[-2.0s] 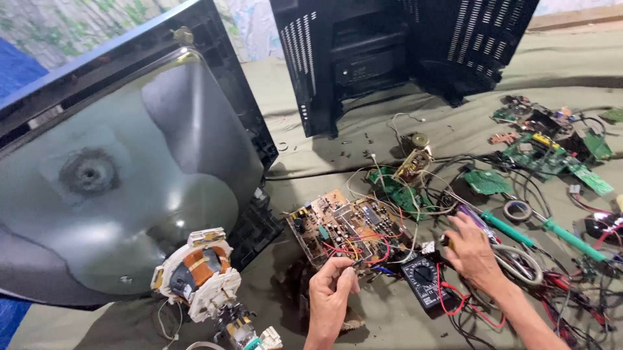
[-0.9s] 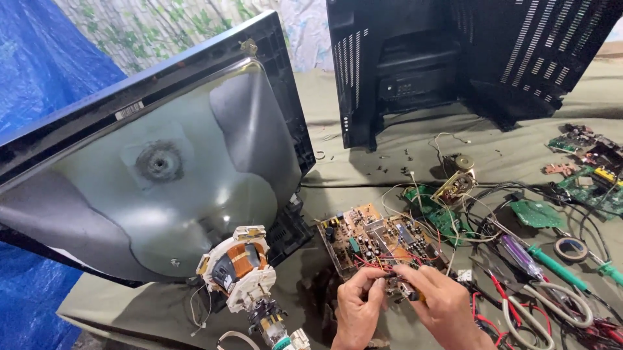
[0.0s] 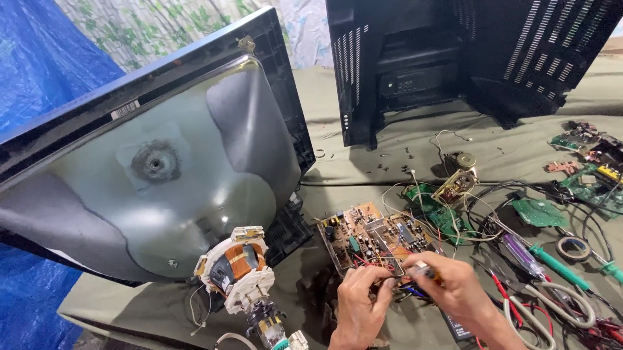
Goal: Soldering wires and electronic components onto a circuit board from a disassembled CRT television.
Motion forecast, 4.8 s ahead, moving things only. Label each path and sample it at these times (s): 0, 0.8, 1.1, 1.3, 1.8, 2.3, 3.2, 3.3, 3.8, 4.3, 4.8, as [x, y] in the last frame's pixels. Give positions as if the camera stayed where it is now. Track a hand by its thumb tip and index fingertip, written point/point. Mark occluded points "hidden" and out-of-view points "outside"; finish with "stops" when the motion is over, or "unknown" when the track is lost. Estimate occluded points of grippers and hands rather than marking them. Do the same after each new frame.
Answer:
orange lighter: [426, 272] [410, 291] [412, 285] [416, 282] [408, 286] [412, 282] [410, 277] [410, 276] stops
left hand: [390, 280]/[390, 278] [397, 280]/[394, 281] [400, 280]/[395, 280] [396, 281]/[391, 287] [387, 274]/[384, 292] [389, 280]/[389, 278] [390, 277]/[391, 270] [391, 276]/[391, 274] [390, 276]/[388, 279] stops
right hand: [410, 273]/[405, 268] [421, 297]/[400, 276] [412, 294]/[401, 271] [404, 283]/[401, 274] [421, 292]/[396, 271] [408, 288]/[397, 271] [399, 280]/[396, 271] [400, 279]/[397, 270] [403, 281]/[392, 264] [409, 286]/[397, 275] [395, 281]/[399, 278]

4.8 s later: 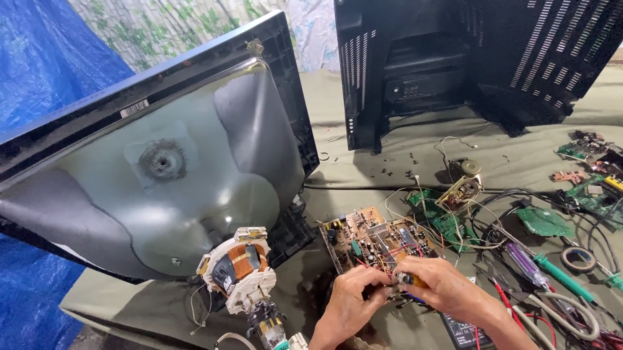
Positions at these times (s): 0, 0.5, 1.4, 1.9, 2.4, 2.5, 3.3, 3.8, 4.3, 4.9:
orange lighter: [409, 279] [411, 272] [418, 264] [425, 253] [449, 250] [447, 252] [409, 278] [410, 279] [408, 283] [413, 277]
thin red and yellow wires: [390, 275] [389, 273] [390, 269] [391, 267] [392, 261] [393, 261] [386, 270] stops
left hand: [389, 288]/[390, 285] [383, 280]/[384, 277] [380, 285]/[382, 286] [369, 277]/[371, 283] [369, 264]/[371, 274] [369, 266]/[371, 275] [379, 280]/[377, 271] [385, 280]/[386, 277] [383, 275]/[385, 283] [386, 279]/[385, 277]
right hand: [397, 286]/[402, 284] [396, 279]/[392, 268] [401, 268]/[394, 265] [409, 261]/[409, 264] [434, 256]/[426, 242] [432, 258]/[424, 251] [401, 282]/[397, 265] [401, 282]/[394, 265] [410, 287]/[394, 272] [399, 280]/[394, 271]

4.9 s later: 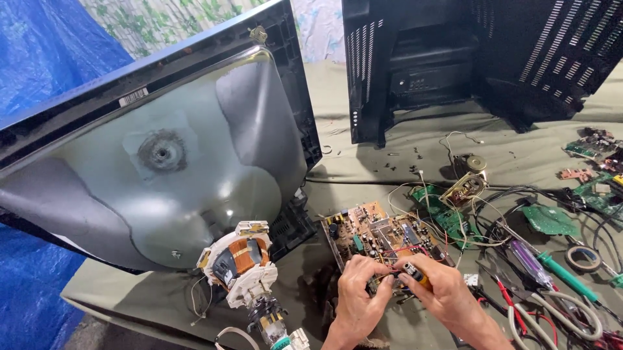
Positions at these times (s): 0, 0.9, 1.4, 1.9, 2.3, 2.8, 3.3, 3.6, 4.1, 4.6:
orange lighter: [417, 275] [409, 278] [413, 272] [408, 278] [416, 274] [415, 275] [451, 269] [414, 286] [413, 288] [418, 283]
left hand: [389, 277]/[389, 275] [390, 270]/[388, 271] [387, 275]/[391, 272] [390, 268]/[395, 283] [386, 272]/[388, 273] [389, 274]/[389, 273] [383, 270]/[380, 271] [373, 273]/[373, 274] [383, 286]/[383, 286] [385, 287]/[383, 287]
right hand: [403, 278]/[398, 268] [411, 284]/[398, 263] [406, 281]/[401, 260] [412, 282]/[397, 267] [400, 277]/[392, 267] [400, 277]/[394, 271] [430, 270]/[421, 254] [410, 296]/[394, 290] [397, 293]/[390, 275] [399, 287]/[395, 286]

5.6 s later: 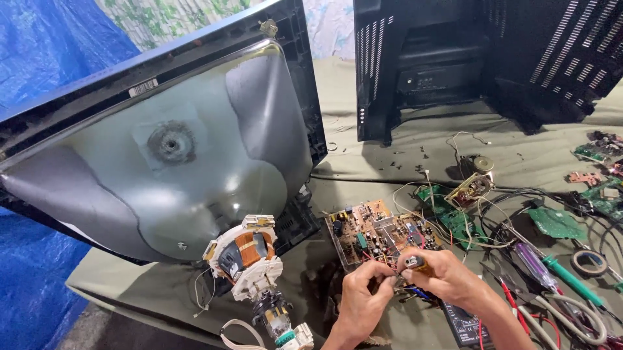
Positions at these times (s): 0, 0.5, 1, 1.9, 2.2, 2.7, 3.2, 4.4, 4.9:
orange lighter: [418, 263] [411, 290] [404, 278] [405, 278] [405, 278] [427, 292] [435, 278] stops
left hand: [392, 279]/[392, 278] [383, 265]/[383, 268] [389, 275]/[389, 279] [391, 273]/[391, 278] [390, 273]/[391, 276] [388, 273]/[388, 277] [394, 276]/[394, 277] [392, 268]/[400, 281] [399, 280]/[395, 279]
right hand: [404, 273]/[401, 272] [411, 274]/[405, 302] [406, 265]/[396, 285] [413, 267]/[401, 281] [412, 270]/[407, 285] [408, 302]/[410, 301] [410, 278]/[409, 243] [409, 280]/[405, 282] [410, 280]/[407, 281]

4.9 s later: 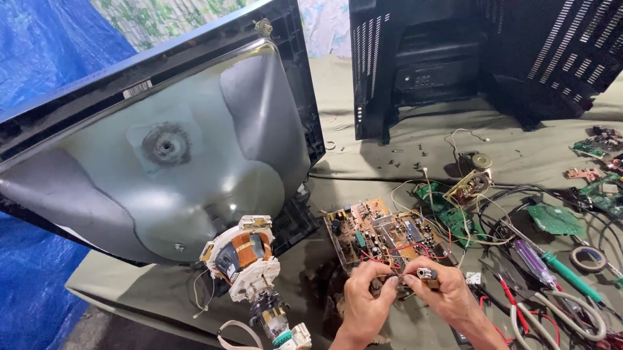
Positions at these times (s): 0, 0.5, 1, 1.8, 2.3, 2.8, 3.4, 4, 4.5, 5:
orange lighter: [427, 276] [430, 275] [426, 279] [425, 280] [429, 286] [422, 281] [413, 283] [404, 279] stops
left hand: [395, 279]/[392, 278] [396, 273]/[390, 273] [399, 278]/[390, 294] [396, 278]/[392, 280] [401, 283]/[396, 285] [397, 279]/[395, 275] [395, 277]/[393, 276] [386, 273]/[386, 272] stops
right hand: [407, 279]/[403, 280] [407, 277]/[399, 264] [404, 278]/[400, 275] [404, 283]/[399, 280] [412, 287]/[405, 272] [407, 284]/[404, 277] [410, 286]/[399, 272] [411, 287]/[393, 264] [407, 284]/[395, 273] [407, 285]/[390, 267]

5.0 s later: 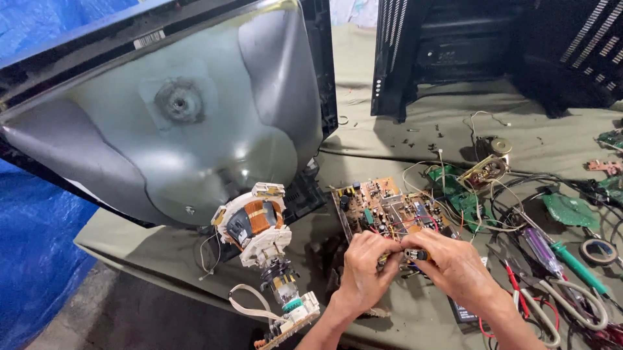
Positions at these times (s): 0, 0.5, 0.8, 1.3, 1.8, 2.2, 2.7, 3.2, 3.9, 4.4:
orange lighter: [416, 254] [417, 250] [424, 259] [405, 295] [417, 266] [410, 263] [423, 265] [413, 274] hidden hidden
thin red and yellow wires: [400, 245] [397, 244] [392, 259] [384, 274] [388, 267] [383, 268] [390, 268] [387, 266] [389, 266] [386, 260]
left hand: [398, 252]/[400, 249] [396, 255]/[395, 244] [397, 283]/[400, 272] [384, 284]/[390, 282] [390, 282]/[390, 269] [383, 284]/[385, 279] [388, 283]/[391, 282] [387, 281]/[389, 285] [381, 280]/[382, 284] [377, 278]/[380, 278]
right hand: [418, 262]/[404, 244] [409, 259]/[407, 240] [408, 261]/[407, 253] [389, 298]/[389, 280] [396, 274]/[391, 265] [385, 269]/[386, 277] [398, 267]/[394, 273] [392, 280]/[392, 282] [405, 268]/[405, 287] [404, 265]/[395, 274]

